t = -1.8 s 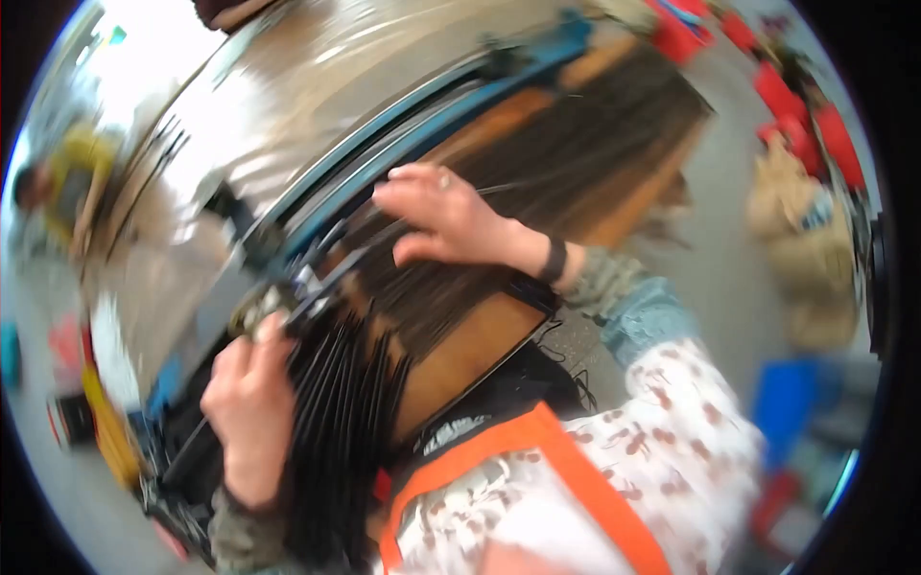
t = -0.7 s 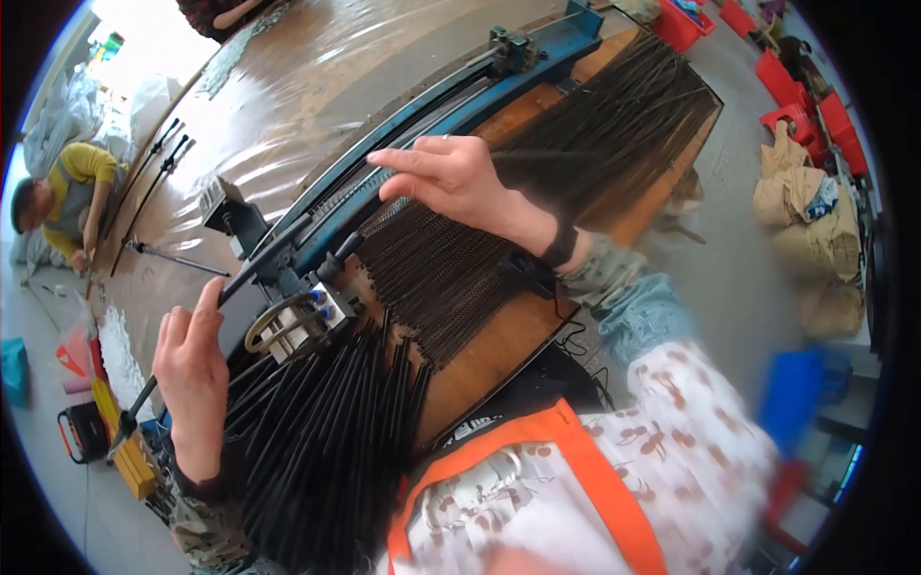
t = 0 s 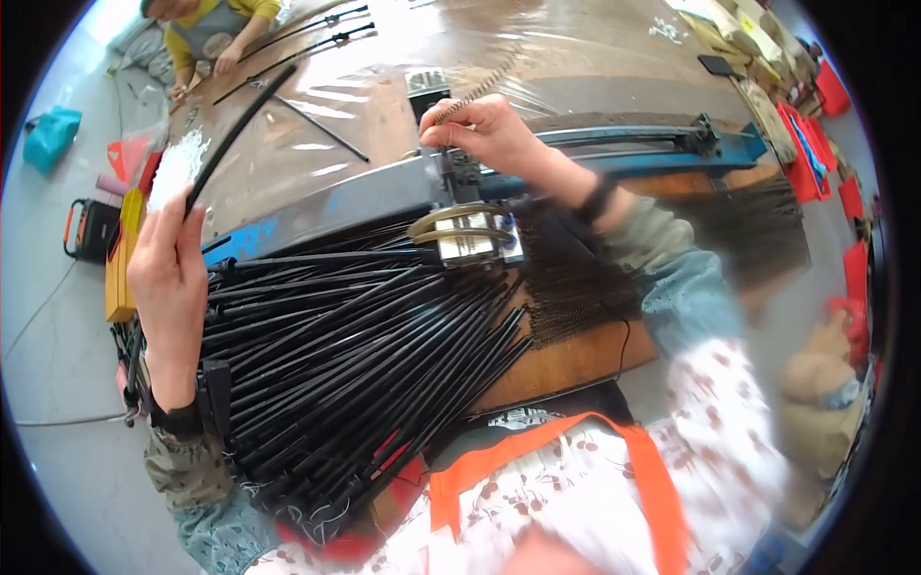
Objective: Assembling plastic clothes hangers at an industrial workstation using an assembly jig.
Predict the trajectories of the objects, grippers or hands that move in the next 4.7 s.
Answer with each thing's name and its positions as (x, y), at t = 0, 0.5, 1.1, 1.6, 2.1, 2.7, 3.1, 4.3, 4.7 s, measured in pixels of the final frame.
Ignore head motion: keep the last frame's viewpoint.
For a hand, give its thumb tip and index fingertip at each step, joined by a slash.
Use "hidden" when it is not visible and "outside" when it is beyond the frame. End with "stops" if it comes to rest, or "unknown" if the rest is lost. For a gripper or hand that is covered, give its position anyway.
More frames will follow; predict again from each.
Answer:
black rod with end fitting: (180, 223) (209, 235) (301, 199) (299, 200) (310, 199) (280, 156) hidden (310, 75) (310, 75)
black rod with end fitting: hidden hidden hidden hidden hidden hidden (315, 294) (409, 218) (552, 143)
long thin coil spring: (511, 50) (373, 154) (527, 142) (534, 143) (497, 145) hidden hidden hidden hidden
long thin coil spring: hidden hidden hidden hidden hidden hidden hidden (695, 219) (746, 223)
metal sliding jig carriage: (701, 138) (701, 138) hidden hidden (526, 143) (697, 134) stops
left hand: (189, 209)/(185, 180) (218, 226)/(215, 201) (399, 176)/(385, 176) (401, 168)/(386, 168) (396, 166)/(388, 168) (346, 150)/(341, 144) (367, 301)/(352, 295) (526, 223)/(548, 203) (564, 165)/(621, 145)
right hand: (425, 137)/(421, 131) (405, 148)/(409, 144) (666, 132)/(666, 129) (662, 132)/(659, 124) (585, 197)/(581, 176) (552, 282)/(556, 263) (539, 264)/(547, 255) (640, 222)/(658, 182) (681, 196)/(702, 161)

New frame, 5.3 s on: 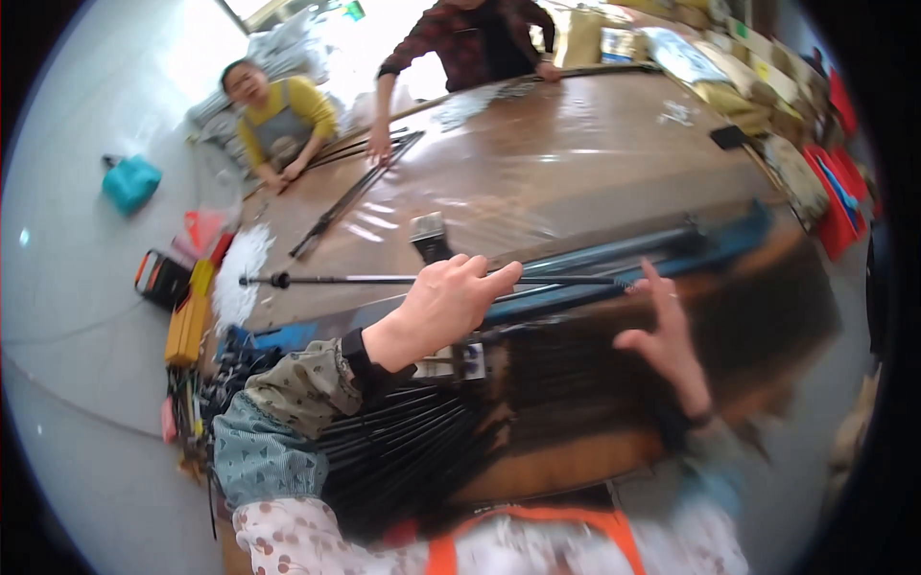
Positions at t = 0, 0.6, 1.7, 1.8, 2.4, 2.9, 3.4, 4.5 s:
black rod with end fitting: (424, 280) (352, 316) (248, 338) (254, 333) (316, 306) (315, 320) (336, 307) (324, 258)
long thin coil spring: (676, 285) (602, 292) (403, 170) (416, 177) (525, 261) (531, 264) (493, 269) hidden
metal sliding jig carriage: (687, 231) (687, 231) (687, 231) (687, 231) hidden hidden (549, 258) (654, 246)
left hand: (491, 288)/(509, 266) (410, 322)/(444, 293) (262, 333)/(258, 324) (269, 329)/(264, 321) (417, 286)/(405, 285) (421, 296)/(408, 296) (410, 291)/(403, 294) (408, 395)/(396, 387)
right hand: (618, 326)/(643, 262) (565, 311)/(563, 287) (411, 280)/(412, 273) (400, 283)/(405, 278) (663, 234)/(661, 231) (655, 232)/(656, 230) (564, 312)/(560, 295) (530, 376)/(534, 369)

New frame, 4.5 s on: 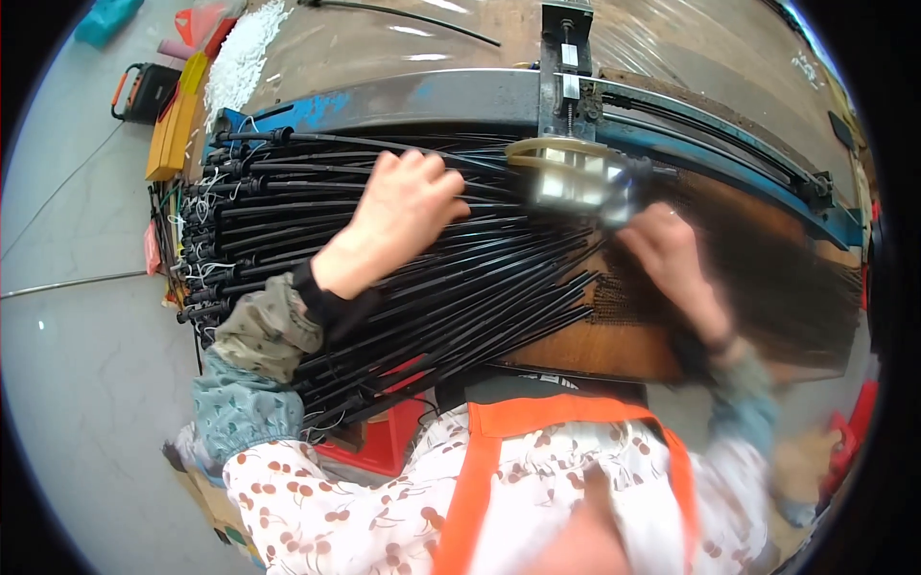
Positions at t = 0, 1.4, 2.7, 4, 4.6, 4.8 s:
black rod with end fitting: hidden (373, 216) (331, 199) (366, 169) (642, 83) (607, 69)
long thin coil spring: hidden hidden hidden hidden (815, 307) (822, 288)
left hand: (460, 212)/(447, 197) (583, 269)/(591, 246) (198, 237)/(197, 240) (410, 198)/(428, 153) (645, 99)/(712, 103) (621, 96)/(686, 106)
right hand: (625, 233)/(632, 226) (631, 258)/(616, 234) (591, 210)/(592, 201) (597, 227)/(606, 218) (759, 209)/(781, 183) (744, 196)/(755, 172)

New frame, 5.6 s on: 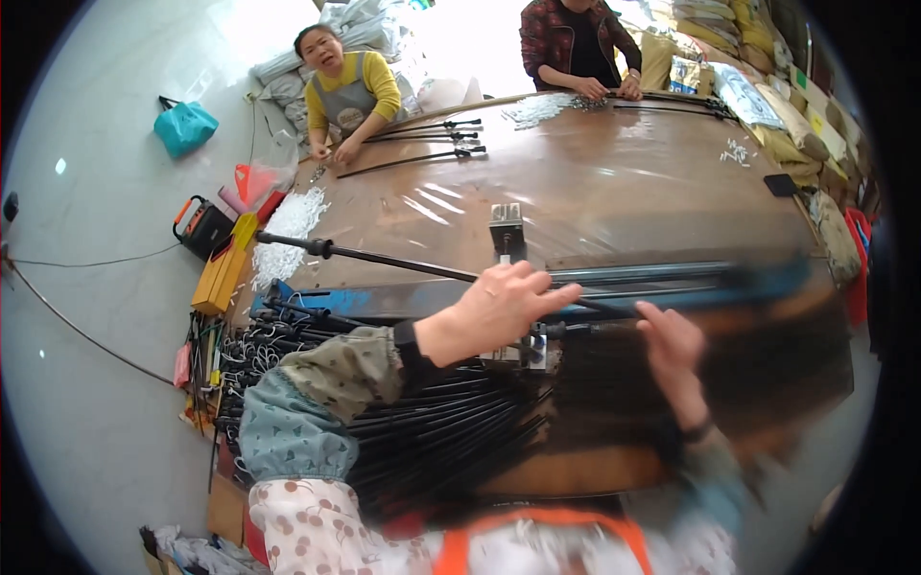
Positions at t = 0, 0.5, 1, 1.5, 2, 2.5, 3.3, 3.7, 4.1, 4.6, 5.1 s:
black rod with end fitting: (453, 273) (314, 228) (299, 283) (315, 287) (395, 281) (395, 286) (409, 265) (403, 235) stops
black rod with end fitting: hidden hidden hidden hidden hidden hidden hidden hidden (431, 353) (449, 386) (557, 283)
long thin coil spring: (676, 319) (594, 173) (511, 172) (525, 261) (583, 270) (571, 270) (552, 272) hidden hidden hidden hidden
long thin coil spring: hidden hidden hidden hidden hidden hidden hidden hidden (663, 384) (678, 420) (752, 372)
metal sliding jig carriage: (732, 267) (732, 267) (732, 267) hidden hidden hidden (585, 261) (737, 268) stops
left hand: (524, 299)/(571, 281) (343, 224)/(339, 207) (303, 285)/(303, 269) (344, 283)/(351, 267) (475, 281)/(459, 281) (471, 280)/(465, 280) (466, 268)/(461, 266) (432, 316)/(434, 312) (460, 374)/(461, 368) (466, 398)/(489, 382) (569, 294)/(589, 280)
right hand: (639, 324)/(643, 303) (561, 257)/(557, 261) (473, 249)/(474, 246) (655, 259)/(652, 256) (700, 263)/(700, 260) (645, 294)/(636, 273) (585, 347)/(591, 331) (581, 420)/(585, 406) (559, 390)/(569, 387) (563, 405)/(553, 383) (673, 348)/(695, 307)

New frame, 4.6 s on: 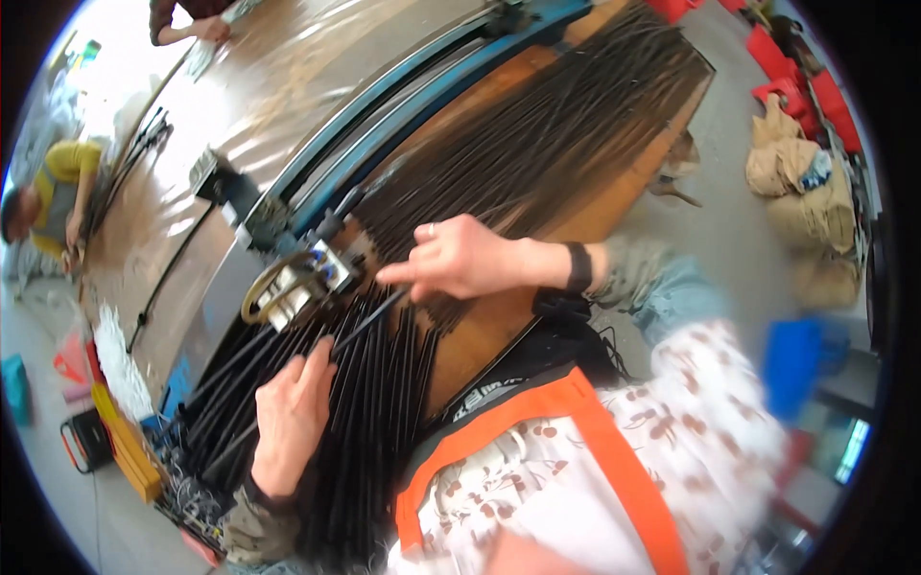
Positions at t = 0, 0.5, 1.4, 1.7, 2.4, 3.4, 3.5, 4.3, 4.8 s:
black rod with end fitting: (302, 377) (257, 216) (283, 202) (233, 216) (192, 283) (90, 341) (100, 330) (162, 396) (207, 307)
long thin coil spring: (554, 201) (601, 101) (610, 69) (583, 88) (456, 111) (312, 50) (281, 52) (245, 201) (330, 146)
metal sliding jig carriage: (507, 14) (507, 14) (507, 14) (507, 14) (507, 14) (507, 14) (507, 14) (507, 14) (438, 54)
left hand: (328, 368)/(328, 336) (309, 184)/(317, 151) (373, 149)/(392, 116) (310, 159)/(332, 119) (222, 258)/(231, 208) (88, 341)/(80, 332) (90, 352)/(81, 342) (150, 397)/(140, 387) (237, 253)/(230, 264)
right hand: (418, 284)/(385, 277) (485, 136)/(477, 79) (555, 69)/(557, 37) (514, 102)/(507, 82) (435, 124)/(412, 120) (370, 120)/(363, 113) (290, 163)/(285, 157) (334, 114)/(326, 115) (472, 35)/(470, 33)

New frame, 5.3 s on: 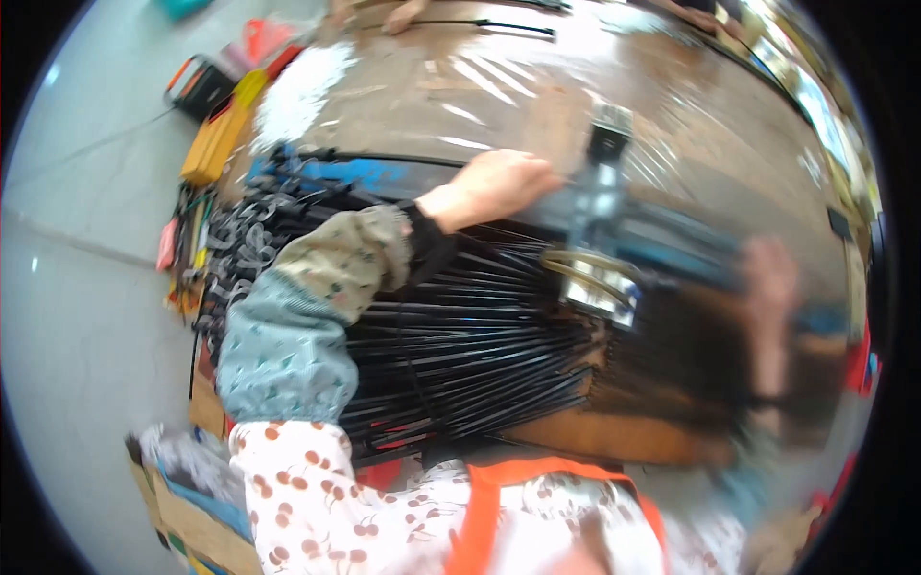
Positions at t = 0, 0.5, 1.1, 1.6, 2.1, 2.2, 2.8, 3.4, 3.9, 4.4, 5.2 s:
black rod with end fitting: (424, 161) (424, 166) (421, 110) (455, 54) (455, 54) (455, 54) (455, 54) hidden hidden hidden hidden
black rod with end fitting: hidden hidden hidden (458, 254) (445, 280) (461, 296) (544, 322) (683, 204) (655, 166) (564, 167) (388, 77)
long thin coil spring: (673, 216) (612, 196) hidden hidden hidden hidden hidden hidden hidden hidden hidden
long thin coil spring: hidden hidden hidden (716, 376) (724, 390) (714, 389) (728, 414) (799, 352) (778, 352) (762, 333) (715, 140)
metal sliding jig carriage: (707, 234) (634, 207) (802, 285) stops
left hand: (551, 185)/(537, 183) (535, 178)/(522, 175) (474, 127)/(484, 118) (503, 267)/(512, 256) (471, 303)/(496, 293) (485, 317)/(513, 305) (559, 342)/(607, 325) (690, 236)/(716, 231) (656, 189)/(688, 187) (567, 192)/(615, 183) (394, 85)/(401, 61)
right hand: (758, 273)/(757, 251) (674, 298)/(680, 280) (711, 375)/(717, 370) (683, 364)/(686, 359) (628, 358)/(645, 357) (618, 357)/(632, 349) (640, 366)/(657, 346) (772, 320)/(790, 306) (755, 322)/(765, 305) (707, 302)/(723, 280) (654, 194)/(649, 187)

